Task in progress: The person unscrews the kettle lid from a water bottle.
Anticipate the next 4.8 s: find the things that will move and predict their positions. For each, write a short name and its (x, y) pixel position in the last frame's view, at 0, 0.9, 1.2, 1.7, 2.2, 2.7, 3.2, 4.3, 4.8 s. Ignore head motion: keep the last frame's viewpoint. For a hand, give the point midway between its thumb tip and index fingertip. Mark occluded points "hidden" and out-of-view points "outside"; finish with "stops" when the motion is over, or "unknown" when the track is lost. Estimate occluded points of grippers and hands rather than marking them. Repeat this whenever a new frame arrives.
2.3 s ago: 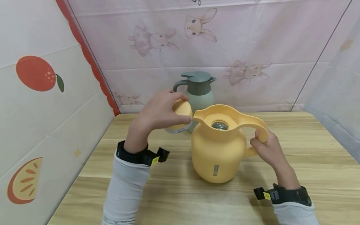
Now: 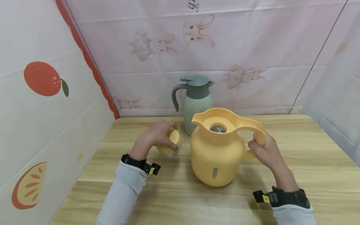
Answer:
yellow and white kettle lid: (170, 141) (173, 144) (171, 147) (171, 151) (171, 151) (172, 150) (170, 151) (174, 161) (175, 165)
left hand: (175, 139) (172, 144) (173, 143) (167, 151) (168, 149) (169, 150) (167, 151) (168, 162) (170, 165)

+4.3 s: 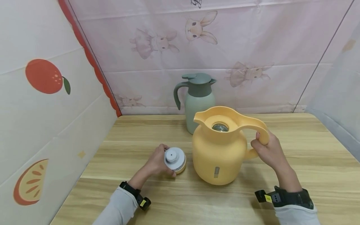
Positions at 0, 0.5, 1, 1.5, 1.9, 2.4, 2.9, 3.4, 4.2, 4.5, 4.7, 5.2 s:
yellow kettle: (219, 147) (219, 147) (218, 146) (201, 143) (184, 138) (167, 132) (155, 127) (145, 124) (143, 123) stops
yellow and white kettle lid: (175, 160) (177, 163) (176, 163) (166, 160) (155, 157) (141, 152) (132, 151) (126, 153) stops
left hand: (170, 161) (172, 164) (172, 164) (162, 162) (150, 159) (138, 155) (128, 154) (121, 157) (119, 159) (119, 158) (119, 159) (118, 156)
right hand: (253, 142) (253, 142) (251, 141) (233, 139) (212, 130) (192, 125) (178, 121) (165, 122) (163, 123) stops

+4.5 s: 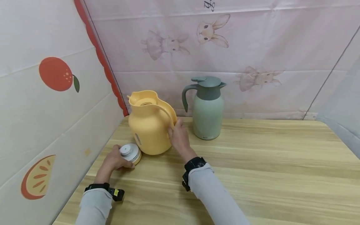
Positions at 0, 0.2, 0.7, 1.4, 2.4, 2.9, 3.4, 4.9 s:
left hand: (126, 158) (125, 158) (125, 155) (128, 152) (142, 153) (150, 154) (160, 157) (187, 149)
right hand: (170, 124) (170, 124) (169, 124) (171, 134) (192, 143) (200, 143) (210, 147) (235, 154)

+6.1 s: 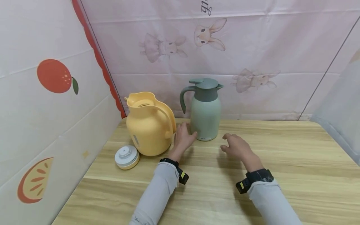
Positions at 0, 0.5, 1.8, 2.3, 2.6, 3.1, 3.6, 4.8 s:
green kettle: (205, 114) (205, 114) (205, 115) (204, 116) (204, 117) (204, 118) (207, 122) (208, 129)
green kettle lid with lever: (206, 83) (206, 83) (206, 83) (204, 85) (204, 86) (205, 86) (207, 90) (209, 96)
left hand: (190, 127) (185, 114) (182, 107) (181, 110) (182, 112) (182, 114) (185, 118) (188, 129)
right hand: (220, 142) (219, 138) (216, 136) (215, 137) (216, 137) (215, 138) (219, 141) (223, 153)

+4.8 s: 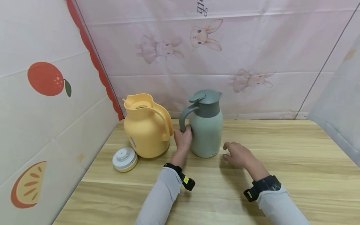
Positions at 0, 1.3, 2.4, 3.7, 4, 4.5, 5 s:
green kettle: (206, 129) (210, 144) (212, 154) (211, 154) (211, 154) (211, 154) (206, 151)
green kettle lid with lever: (206, 96) (211, 110) (214, 118) (214, 119) (214, 118) (214, 119) (208, 116)
left hand: (185, 129) (185, 143) (184, 151) (186, 146) (185, 148) (185, 149) (180, 145)
right hand: (221, 152) (228, 161) (230, 163) (230, 130) (228, 128) (215, 123) (199, 118)

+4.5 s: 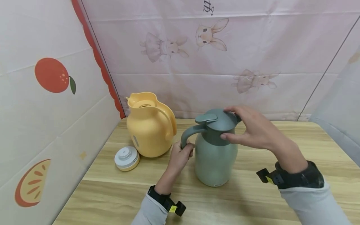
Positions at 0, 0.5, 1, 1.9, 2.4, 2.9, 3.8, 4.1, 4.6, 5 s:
green kettle lid with lever: (219, 119) (213, 116) (213, 115) (214, 125) (214, 125) (214, 125) (216, 124) stops
right hand: (221, 123) (205, 118) (202, 118) (202, 127) (197, 130) (206, 132) (223, 133) (226, 133) (232, 128) (233, 125)

